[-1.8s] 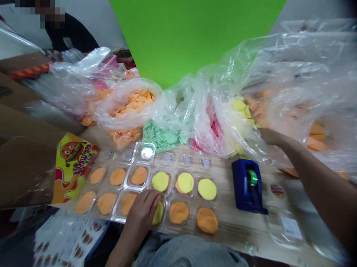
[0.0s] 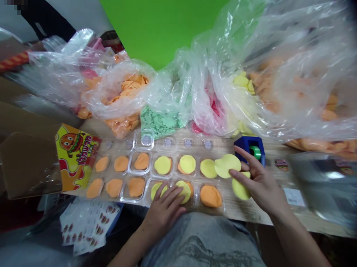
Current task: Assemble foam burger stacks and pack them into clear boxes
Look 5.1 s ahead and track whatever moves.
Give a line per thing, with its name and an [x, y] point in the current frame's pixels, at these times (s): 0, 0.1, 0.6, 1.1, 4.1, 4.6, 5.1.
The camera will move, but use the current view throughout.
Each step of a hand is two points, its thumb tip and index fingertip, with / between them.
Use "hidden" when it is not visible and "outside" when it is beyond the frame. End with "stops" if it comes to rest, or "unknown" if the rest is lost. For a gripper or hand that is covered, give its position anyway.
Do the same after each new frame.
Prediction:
yellow foam disc: [228, 166] [226, 169] [221, 185] [212, 196] [217, 199] stops
yellow foam disc: [241, 187] [240, 189] [235, 205] hidden [125, 158] stops
yellow foam disc: hidden hidden hidden hidden hidden [163, 143] [150, 152]
yellow foam disc: hidden hidden hidden hidden hidden [158, 170] [141, 176]
yellow foam disc: hidden hidden hidden hidden hidden [171, 167] [155, 178]
left hand: [185, 208]/[187, 198] [184, 209]/[186, 198] [184, 214]/[183, 201] [200, 217]/[198, 189] [114, 170]/[120, 169] [145, 152]/[155, 142] [139, 159]/[146, 150]
right hand: [231, 169]/[233, 148] [229, 172]/[230, 151] [225, 196]/[214, 182] [230, 213]/[219, 207] unknown

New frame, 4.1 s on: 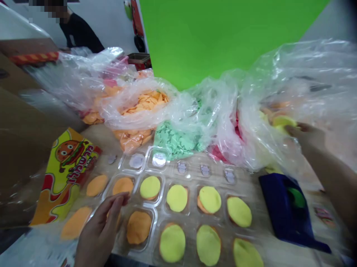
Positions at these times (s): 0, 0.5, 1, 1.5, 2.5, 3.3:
yellow foam disc: hidden [218, 176] [211, 190] [141, 198] [139, 227] [139, 227]
yellow foam disc: hidden [216, 222] [199, 234] [186, 221] [111, 192] [117, 190]
yellow foam disc: hidden [242, 222] [228, 245] [207, 229] [175, 216] [151, 210]
left hand: [122, 200]/[125, 197] [193, 187]/[196, 170] [192, 200]/[194, 184] [134, 196]/[136, 188] [113, 192]/[113, 185] [113, 187]/[117, 177]

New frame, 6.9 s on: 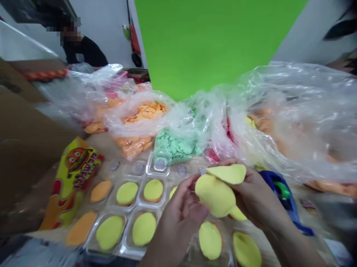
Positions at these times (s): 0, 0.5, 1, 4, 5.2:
yellow foam disc: [215, 195] [90, 183] [95, 195] hidden hidden
yellow foam disc: [228, 174] [208, 191] [196, 203] hidden hidden
left hand: [204, 202]/[199, 180] [96, 188]/[97, 183] [114, 201]/[117, 192] unknown

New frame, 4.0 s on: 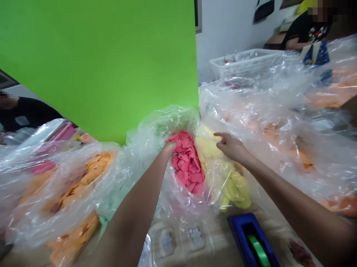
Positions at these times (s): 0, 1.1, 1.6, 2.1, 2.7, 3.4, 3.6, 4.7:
pink scalloped foam slice: hidden hidden hidden [201, 210] outside [200, 189] [198, 182] outside
pink scalloped foam slice: hidden hidden [183, 148] [196, 190] [209, 236] [174, 165] [174, 167] outside
right hand: [215, 142]/[215, 140] [212, 142]/[212, 140] [214, 145]/[212, 136] [210, 174]/[189, 178] [198, 259]/[193, 213] [195, 172]/[189, 169] [195, 164]/[192, 159] outside

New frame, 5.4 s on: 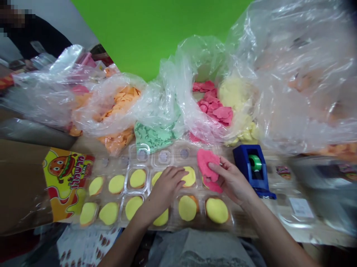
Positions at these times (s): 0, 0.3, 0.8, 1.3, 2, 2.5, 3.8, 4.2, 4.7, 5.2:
pink scalloped foam slice: [209, 164] [215, 164] [213, 163] [201, 171] [188, 177] [187, 175] [184, 176] stops
pink scalloped foam slice: hidden hidden hidden hidden [208, 175] [210, 171] [156, 179] [162, 182] stops
pink scalloped foam slice: hidden hidden hidden hidden hidden hidden hidden hidden [217, 113] [231, 116]
left hand: [184, 181]/[190, 172] [182, 185]/[187, 182] [184, 184]/[187, 183] [193, 173]/[196, 164] [182, 181]/[191, 170] [185, 181]/[190, 172] [150, 178]/[152, 166] [159, 180]/[161, 171] [153, 184]/[156, 175] [160, 178]/[164, 169]
right hand: [209, 164]/[209, 161] [217, 163]/[215, 160] [215, 163]/[213, 160] [208, 170]/[201, 163] [204, 176]/[202, 169] [211, 169]/[205, 162] [216, 161]/[215, 155] [224, 148]/[222, 143] [215, 115]/[214, 111] [231, 110]/[233, 109]

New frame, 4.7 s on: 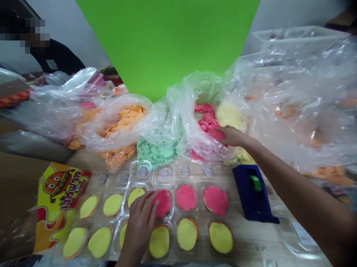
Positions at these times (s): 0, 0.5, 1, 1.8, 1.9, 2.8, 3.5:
pink scalloped foam slice: [218, 134] [230, 139] [219, 187] [192, 233] stops
pink scalloped foam slice: hidden [237, 129] [230, 163] [214, 206] [208, 209] [228, 239] [225, 243]
left hand: [154, 205]/[158, 194] [164, 198]/[167, 188] [208, 179]/[210, 173] [191, 217]/[195, 206] [196, 216]/[197, 205] [217, 236]/[225, 235] [210, 245]/[225, 242]
right hand: [215, 135]/[214, 132] [230, 133]/[231, 131] [223, 170]/[219, 163] [218, 202]/[208, 194] [213, 211]/[207, 196] [243, 247]/[231, 241] [251, 255]/[234, 245]

